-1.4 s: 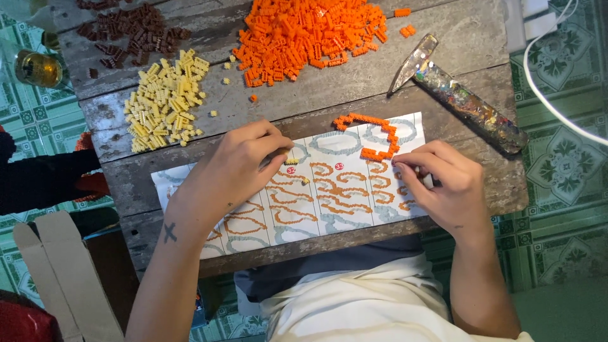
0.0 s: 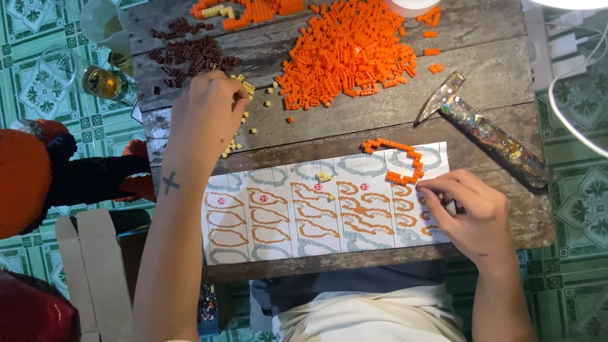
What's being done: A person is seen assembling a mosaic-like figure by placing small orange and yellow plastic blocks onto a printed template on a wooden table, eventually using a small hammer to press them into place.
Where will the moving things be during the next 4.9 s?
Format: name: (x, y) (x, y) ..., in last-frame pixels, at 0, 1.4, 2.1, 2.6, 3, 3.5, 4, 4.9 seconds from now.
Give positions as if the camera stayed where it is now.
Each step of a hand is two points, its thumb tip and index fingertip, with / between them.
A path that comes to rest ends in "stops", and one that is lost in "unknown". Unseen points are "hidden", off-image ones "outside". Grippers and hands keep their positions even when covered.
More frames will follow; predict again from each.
left hand: (243, 102)/(241, 102) (241, 107)/(234, 105) (320, 180)/(321, 170) (343, 199)/(341, 192) (239, 151)/(239, 140) (222, 150)/(218, 140) (229, 141)/(221, 140) (237, 149)/(238, 148)

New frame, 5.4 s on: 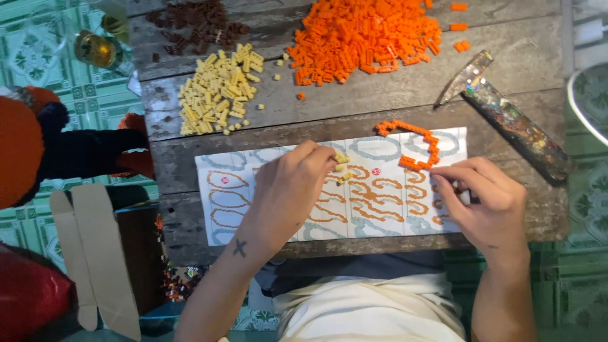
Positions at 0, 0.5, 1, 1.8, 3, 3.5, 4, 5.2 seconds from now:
left hand: (332, 168)/(331, 156) (231, 120)/(234, 111) (277, 129)/(277, 126) (326, 175)/(324, 173) (326, 196)/(325, 186) (344, 198)/(345, 193) stops
right hand: (438, 174)/(435, 171) (439, 173)/(434, 170) (439, 173)/(435, 172) (392, 183)/(394, 177) (357, 197)/(361, 189) (376, 207)/(372, 203) (365, 202)/(362, 201) (366, 207)/(360, 205)

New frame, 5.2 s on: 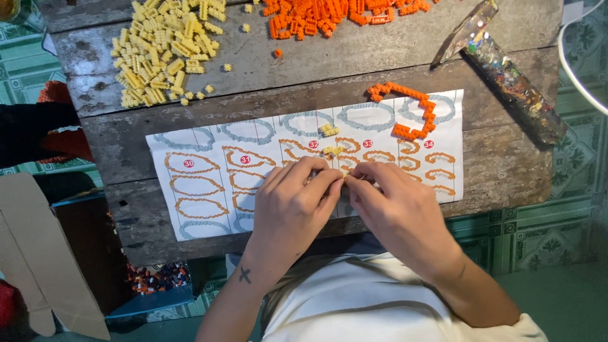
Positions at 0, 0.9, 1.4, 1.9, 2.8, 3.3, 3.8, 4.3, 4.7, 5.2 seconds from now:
strip of joined yellow blocks: (344, 174) (349, 173) (354, 174) (358, 174) stops
left hand: (339, 178)/(338, 176) (339, 175)/(338, 175) (344, 180)/(349, 174) (350, 176)/(354, 173) (347, 178)/(351, 173) (342, 175)/(347, 171) (340, 176)/(350, 171) (351, 175)/(355, 172) stops
right hand: (359, 186)/(353, 185) (424, 159)/(428, 158) (436, 187)/(437, 180) (385, 190)/(387, 191) (365, 185)/(366, 177) (421, 169)/(426, 170) (432, 194)/(430, 186) (392, 192)/(389, 197) (371, 185)/(367, 185) (372, 186)/(366, 184)

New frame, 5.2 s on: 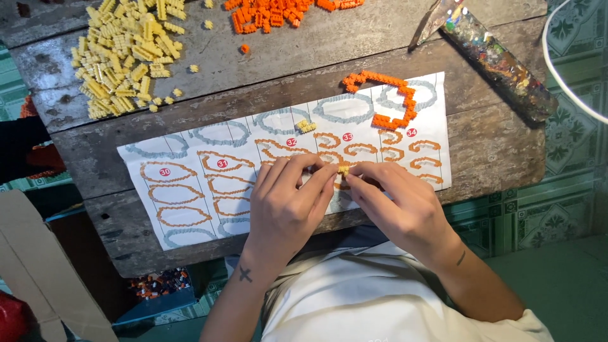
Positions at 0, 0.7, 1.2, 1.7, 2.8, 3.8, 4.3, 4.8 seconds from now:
strip of joined yellow blocks: (343, 169) (346, 169) (348, 169) (362, 168) (362, 168) (404, 161) hidden hidden
short yellow block: (308, 127) (308, 127) (308, 127) (308, 127) (308, 127) (211, 80) stops
left hand: (330, 170)/(334, 168) (330, 173)/(323, 169) (331, 170)/(342, 165) (345, 171)/(357, 162) (352, 169)/(359, 164) (206, 85)/(205, 75) (324, 105)/(333, 61) (355, 132)/(353, 96)
right hand: (357, 180)/(349, 179) (320, 136)/(322, 136) (411, 185)/(403, 172) (399, 184)/(403, 178) (369, 180)/(367, 177) (418, 174)/(417, 166) (400, 164)/(396, 157) (400, 129)/(403, 126)

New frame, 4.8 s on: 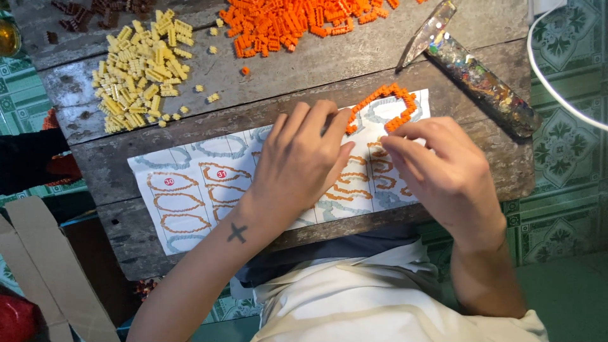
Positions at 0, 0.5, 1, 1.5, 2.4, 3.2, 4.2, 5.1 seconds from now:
open loop of orange blocks: (382, 110) (374, 131) (363, 131) (371, 142) (378, 142) (377, 145) (419, 117) (469, 123)
large orange and yellow block assembly: hidden hidden hidden hidden hidden outside hidden (337, 125)
strip of joined yellow blocks: hidden hidden hidden (367, 141) (368, 140) (372, 142) (413, 114) (464, 124)
left hand: (348, 145)/(345, 112) (346, 137)/(346, 131) (345, 139)/(349, 130) (345, 138)/(348, 130) (345, 137)/(347, 129) outside outside (300, 158)/(298, 109)
right hand: (388, 143)/(390, 140) (373, 144)/(371, 147) (360, 141)/(361, 141) (399, 133)/(372, 127) (387, 147)/(381, 119) (390, 167)/(394, 137) (427, 146)/(443, 115) (470, 164)/(493, 137)

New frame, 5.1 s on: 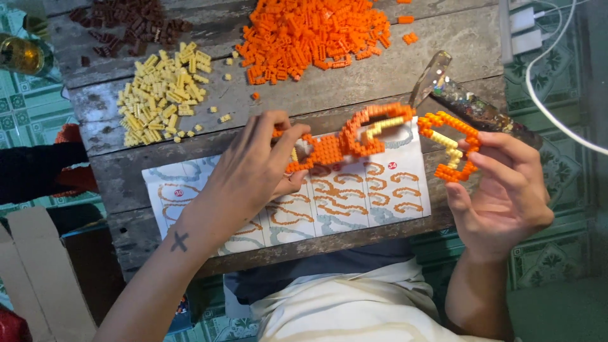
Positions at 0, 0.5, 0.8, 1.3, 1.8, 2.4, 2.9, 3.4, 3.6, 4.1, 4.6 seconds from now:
small paint-speckled hammer: (470, 106) (470, 106) (470, 106) (470, 106) (470, 106) (477, 113) (341, 171) (327, 168) (336, 162) (338, 167) (347, 165)
open loop of orange blocks: (449, 144) (322, 167) (302, 160) (299, 159) (301, 158) (302, 161) stops
large orange and yellow block assembly: (334, 144) (360, 159) (351, 156) (346, 158) (347, 162) stops
strip of joined yellow blocks: (446, 145) (321, 165) (298, 158) (294, 157) (300, 157) (300, 160) (295, 165) (298, 164) stops
left hand: (301, 174)/(300, 129) (311, 191)/(305, 118) (286, 174)/(286, 135) (285, 163)/(282, 138) (283, 162)/(282, 137) (284, 165)/(281, 141) (279, 173)/(280, 144) (286, 165)/(281, 141) (291, 171)/(279, 143) (285, 164)/(280, 143) (286, 166)/(279, 143)
right hand: (452, 180)/(470, 157) (344, 190)/(345, 170) (319, 179)/(318, 161) (313, 176)/(309, 153) (475, 129)/(499, 94) (495, 141)/(509, 94) (389, 201)/(359, 173) (376, 196)/(345, 172) (372, 196)/(357, 167) (371, 200)/(357, 174) (379, 205)/(367, 177)

